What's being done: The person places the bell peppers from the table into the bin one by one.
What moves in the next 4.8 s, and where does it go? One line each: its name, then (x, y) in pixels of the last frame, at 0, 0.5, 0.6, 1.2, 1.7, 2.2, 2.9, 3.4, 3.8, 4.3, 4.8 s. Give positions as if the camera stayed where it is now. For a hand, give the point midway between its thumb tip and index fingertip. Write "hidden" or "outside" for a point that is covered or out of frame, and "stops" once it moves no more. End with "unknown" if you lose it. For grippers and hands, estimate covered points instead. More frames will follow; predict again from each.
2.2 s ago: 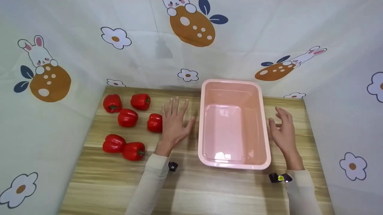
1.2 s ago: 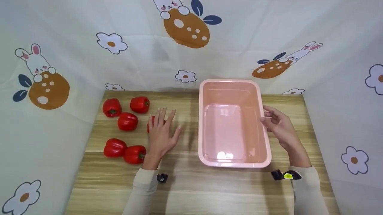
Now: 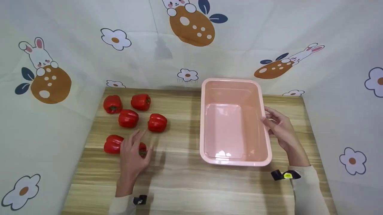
red bell pepper: (139, 150) (139, 150) (139, 150) (139, 150) (139, 150) (139, 150) (137, 151) (138, 149) (138, 149) (139, 146) (144, 143)
left hand: (147, 141) (139, 149) (138, 150) (136, 157) (136, 159) (131, 159) (135, 150) (139, 146) (139, 146) (139, 143) (144, 140)

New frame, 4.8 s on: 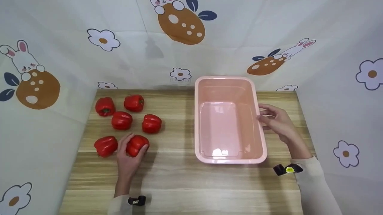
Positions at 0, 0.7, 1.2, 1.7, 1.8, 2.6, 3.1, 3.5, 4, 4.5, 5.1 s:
red bell pepper: (137, 145) (148, 136) (157, 132) (164, 122) (166, 121) (182, 111) (195, 109) (200, 107) (211, 110) (215, 114) (229, 112)
left hand: (138, 142) (149, 132) (159, 129) (166, 119) (168, 118) (186, 108) (199, 106) (206, 105) (218, 111) (226, 111) (193, 110)

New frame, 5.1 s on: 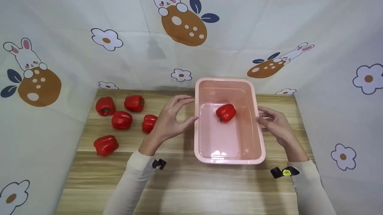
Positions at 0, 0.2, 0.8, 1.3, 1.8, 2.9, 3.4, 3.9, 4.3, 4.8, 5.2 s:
red bell pepper: (150, 123) (150, 123) (150, 123) (150, 123) (150, 123) (153, 122) (153, 122) (154, 119) (156, 115) (165, 110) (176, 104)
left hand: (194, 110) (178, 114) (147, 129) (146, 131) (150, 128) (153, 122) (153, 122) (154, 119) (158, 115) (168, 109) (181, 104)

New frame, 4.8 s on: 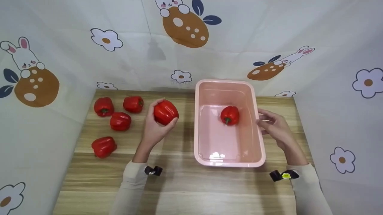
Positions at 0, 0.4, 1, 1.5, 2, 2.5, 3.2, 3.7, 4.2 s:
red bell pepper: (166, 112) (178, 107) (189, 102) (201, 103) (211, 108) (217, 109) (218, 124) stops
left hand: (168, 110) (181, 105) (192, 101) (204, 103) (216, 109) (221, 112) (217, 104) (197, 110) (170, 115)

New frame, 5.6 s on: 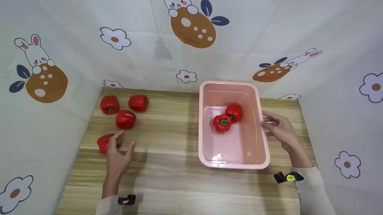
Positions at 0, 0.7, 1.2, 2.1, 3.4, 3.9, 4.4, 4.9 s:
red bell pepper: (107, 144) (107, 144) (107, 144) (109, 142) (112, 141) (122, 136) (124, 129) (139, 121)
left hand: (127, 139) (113, 151) (104, 156) (107, 141) (112, 139) (122, 133) (126, 126) (142, 118)

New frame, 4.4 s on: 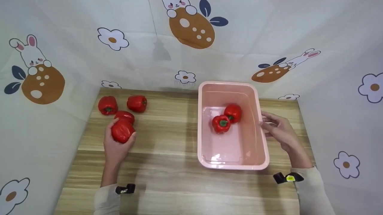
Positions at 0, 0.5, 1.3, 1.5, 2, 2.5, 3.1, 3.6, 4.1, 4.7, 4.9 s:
red bell pepper: (123, 131) (138, 122) (160, 113) (167, 110) (182, 107) (199, 106) (219, 107) (226, 106) (236, 140) stops
left hand: (124, 128) (141, 120) (163, 111) (170, 108) (183, 105) (199, 104) (217, 107) (226, 108) (221, 105) (209, 103) (201, 104)

